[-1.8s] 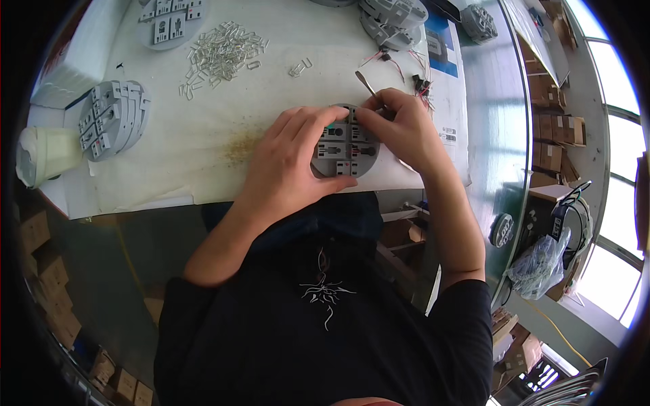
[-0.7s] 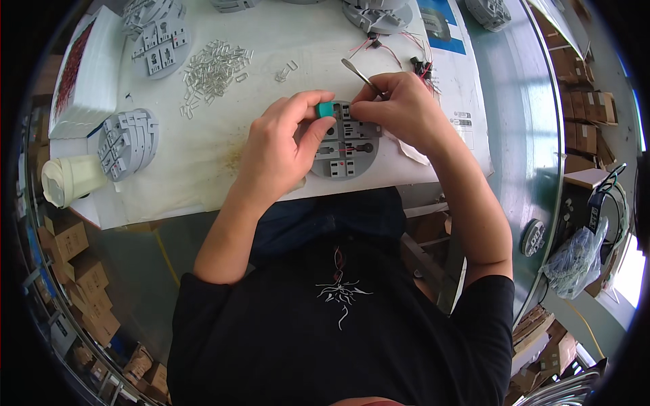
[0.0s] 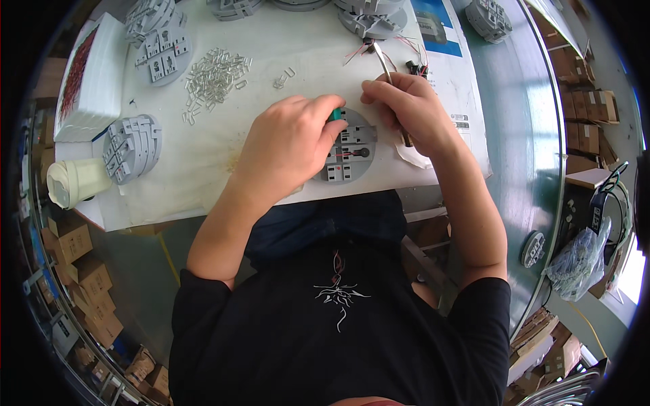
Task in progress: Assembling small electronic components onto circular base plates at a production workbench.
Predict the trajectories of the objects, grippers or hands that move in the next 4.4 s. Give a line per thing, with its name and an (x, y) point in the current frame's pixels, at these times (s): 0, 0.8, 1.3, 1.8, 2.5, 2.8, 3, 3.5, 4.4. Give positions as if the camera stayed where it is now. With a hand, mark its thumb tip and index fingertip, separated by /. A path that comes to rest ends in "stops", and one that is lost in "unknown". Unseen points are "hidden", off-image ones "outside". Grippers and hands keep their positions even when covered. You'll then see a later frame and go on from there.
slim metal hand tool: (391, 89) (450, 84) (340, 151) (327, 145) (320, 145) (322, 144) (321, 146) (349, 134) (545, 128)
small green block: (335, 114) (307, 126) hidden hidden hidden hidden hidden hidden hidden
round gray base plate: (343, 147) (345, 146) (336, 134) (336, 136) (335, 135) (337, 136) (337, 137) (339, 137) hidden
left hand: (338, 126)/(338, 105) (362, 172)/(364, 108) (336, 180)/(312, 108) (336, 182)/(309, 105) (337, 181)/(311, 109) (338, 181)/(312, 109) (338, 181)/(314, 108) (308, 167)/(301, 118) (295, 137)/(297, 131)
right hand: (363, 87)/(364, 103) (452, 60)/(417, 99) (345, 147)/(383, 163) (336, 144)/(377, 159) (330, 147)/(369, 163) (329, 146)/(370, 162) (330, 148)/(371, 165) (340, 159)/(364, 156) (530, 112)/(546, 105)

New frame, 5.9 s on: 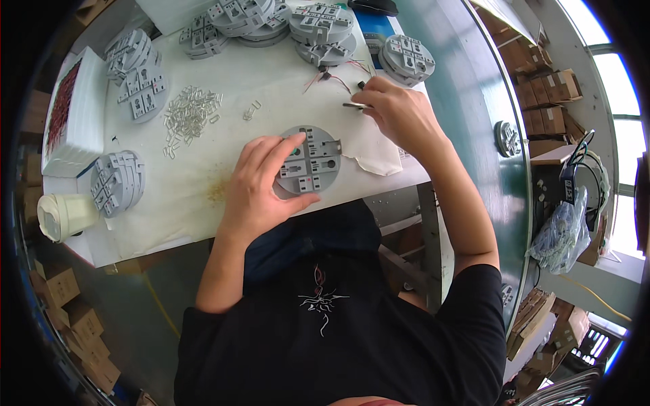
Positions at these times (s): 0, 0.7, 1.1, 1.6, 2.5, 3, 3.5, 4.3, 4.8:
slim metal hand tool: (362, 107) (385, 148) (381, 155) (388, 153) (390, 146) (390, 143) (281, 66) (329, 74) (326, 96)
small green block: (296, 152) hidden hidden hidden hidden (303, 141) (292, 146) (273, 155) (297, 154)
small black wired component: hidden (329, 160) (344, 165) (337, 163) (329, 165) (323, 167) (329, 168) stops
left hand: (309, 193)/(301, 137) (319, 172)/(316, 162) (325, 177)/(321, 173) (318, 168)/(316, 163) (310, 170)/(310, 154) (321, 168)/(310, 131) (309, 167)/(303, 141) (282, 163)/(272, 145) (301, 162)/(295, 144)
right hand: (365, 110)/(360, 100) (333, 167)/(335, 147) (343, 171)/(336, 149) (343, 169)/(338, 154) (344, 172)/(337, 157) (375, 115)/(350, 153) (273, 82)/(287, 85) (307, 106)/(313, 99) (313, 130)/(327, 116)

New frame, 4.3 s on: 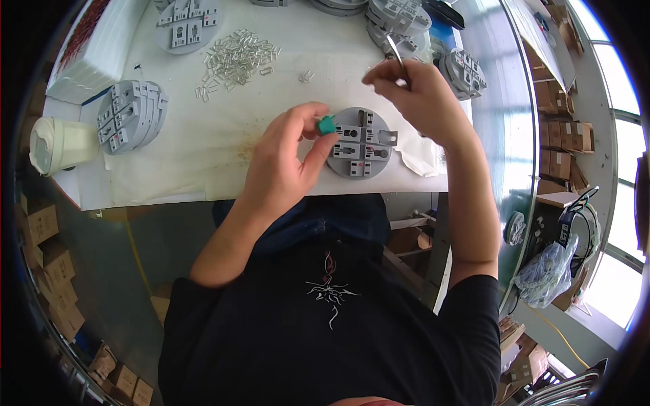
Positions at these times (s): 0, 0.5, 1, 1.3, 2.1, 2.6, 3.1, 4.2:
slim metal hand tool: (400, 63) (388, 83) (395, 96) (418, 115) (400, 123) (351, 146) (347, 143) hidden
small green block: (326, 125) (348, 131) (347, 118) (368, 118) hidden hidden hidden hidden
round gray base plate: (359, 142) (364, 144) (362, 145) (368, 146) (370, 133) (365, 141) stops
left hand: (333, 136)/(330, 114) (349, 140)/(349, 120) (350, 128)/(349, 107) (370, 126)/(372, 108) (367, 178)/(361, 119) (360, 185)/(347, 107) (367, 184)/(346, 108) (336, 165)/(339, 117)
right hand: (370, 86)/(375, 82) (366, 112)/(381, 102) (369, 112)/(376, 119) (389, 105)/(385, 117) (410, 117)/(415, 146) (361, 147)/(384, 165) (358, 148)/(380, 161) (364, 167)/(379, 156)

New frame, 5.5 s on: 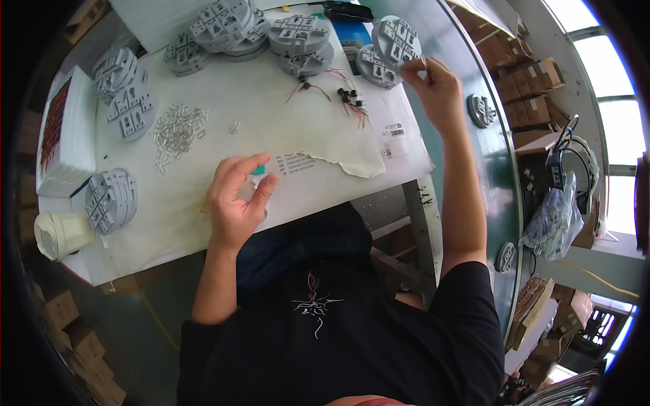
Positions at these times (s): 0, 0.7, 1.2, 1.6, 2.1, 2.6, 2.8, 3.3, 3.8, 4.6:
slim metal hand tool: (424, 69) (320, 68) (335, 152) (337, 152) (341, 152) (344, 151) (245, 108) (252, 79) (299, 99) (297, 123)
small green block: (259, 170) (263, 172) (267, 174) (283, 177) (273, 154) (278, 155) (280, 155) (252, 168) (271, 160) (269, 160)
round gray base plate: (397, 42) (284, 172) (275, 175) (290, 166) (290, 169) (288, 170) (292, 170) (282, 172) (287, 173) (289, 174)
small black wired component: (305, 86) (295, 81) (287, 169) (307, 170) stops
left hand: (279, 180)/(265, 155) (303, 197)/(281, 146) (284, 176)/(287, 174) (295, 178)/(286, 165) (293, 172)/(278, 144) (296, 173)/(280, 145) (298, 176)/(281, 146) (264, 174)/(254, 155) (272, 170)/(269, 147) (271, 172)/(268, 150)
right hand: (398, 77)/(399, 68) (313, 89)/(309, 77) (300, 171)/(289, 160) (328, 169)/(311, 163) (314, 166)/(308, 158) (297, 134)/(301, 163) (245, 128)/(246, 122) (248, 110)/(250, 105) (289, 139)/(297, 121) (286, 147)/(301, 144)

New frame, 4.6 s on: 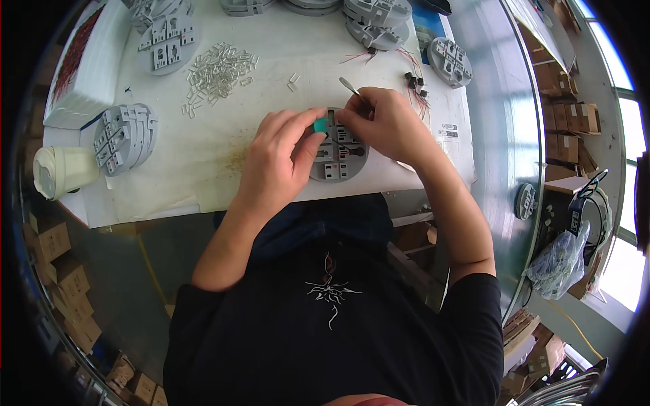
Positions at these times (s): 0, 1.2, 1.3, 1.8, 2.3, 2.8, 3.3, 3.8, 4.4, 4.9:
slim metal hand tool: (356, 93) (413, 106) (380, 96) (354, 122) (330, 147) (328, 148) (327, 149) (320, 145) (325, 150) (319, 146)
round gray base plate: (337, 145) (354, 122) (344, 110) (346, 139) (338, 139) stops
left hand: (318, 137)/(322, 113) (341, 165)/(342, 111) (332, 163)/(322, 113) (349, 171)/(343, 95) (333, 181)/(321, 104) (333, 182)/(324, 107) stops
right hand: (339, 116)/(354, 116) (416, 71)/(397, 114) (392, 89)/(391, 128) (370, 128)/(390, 142) (343, 149)/(372, 159) (335, 150)/(366, 156) (332, 151)/(361, 155) (329, 149)/(365, 159) (335, 154)/(369, 166) (330, 152)/(362, 163)

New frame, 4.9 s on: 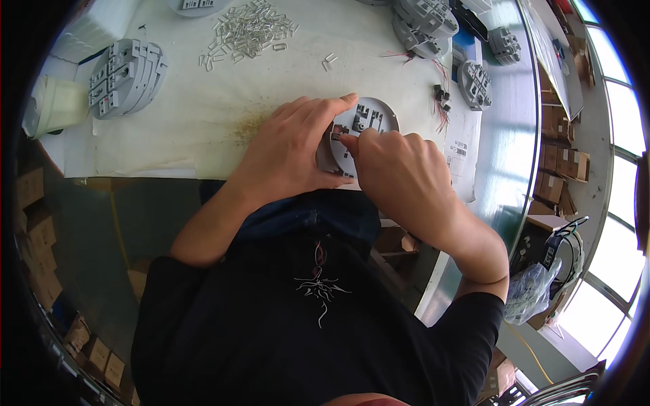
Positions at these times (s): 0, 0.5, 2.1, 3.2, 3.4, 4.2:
slim metal hand tool: (338, 136) (346, 143) hidden (439, 95) (443, 90) (468, 148)
small green block: hidden hidden hidden hidden (351, 123) (370, 125)
round gray base plate: (474, 85) (474, 85) (474, 85) (346, 123) (352, 136) (374, 146)
stack of round gray plates: (504, 46) (504, 46) (509, 72) (480, 84) stops
small black wired component: hidden hidden hidden hidden (435, 99) (410, 134)
left hand: (343, 175)/(356, 102) (339, 176)/(354, 103) (301, 129)/(301, 118) (345, 159)/(360, 90) (351, 168)/(369, 106) (397, 140)/(391, 136)
right hand: (349, 144)/(377, 162) (352, 151)/(381, 169) (491, 70)/(502, 73) (429, 100)/(437, 100) (434, 110)/(442, 109) (411, 139)/(411, 127)

